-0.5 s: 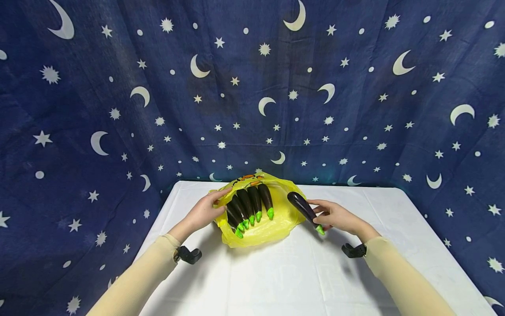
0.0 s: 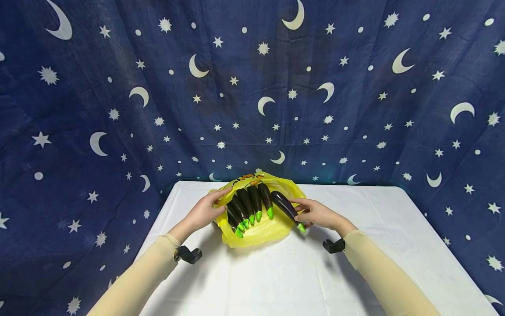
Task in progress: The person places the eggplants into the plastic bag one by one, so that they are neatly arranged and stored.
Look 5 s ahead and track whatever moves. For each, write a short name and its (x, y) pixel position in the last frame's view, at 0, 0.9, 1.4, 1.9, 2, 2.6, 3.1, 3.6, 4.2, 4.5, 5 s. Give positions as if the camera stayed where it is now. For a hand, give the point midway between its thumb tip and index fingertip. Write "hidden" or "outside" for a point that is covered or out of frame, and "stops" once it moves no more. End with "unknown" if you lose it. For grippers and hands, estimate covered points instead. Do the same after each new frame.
dark purple eggplant with green stem: (286, 208) (275, 199) (279, 200) (278, 197) (278, 197) (278, 199) (276, 199) (276, 199) (276, 198) (275, 198) hidden
right hand: (294, 210) (280, 199) stops

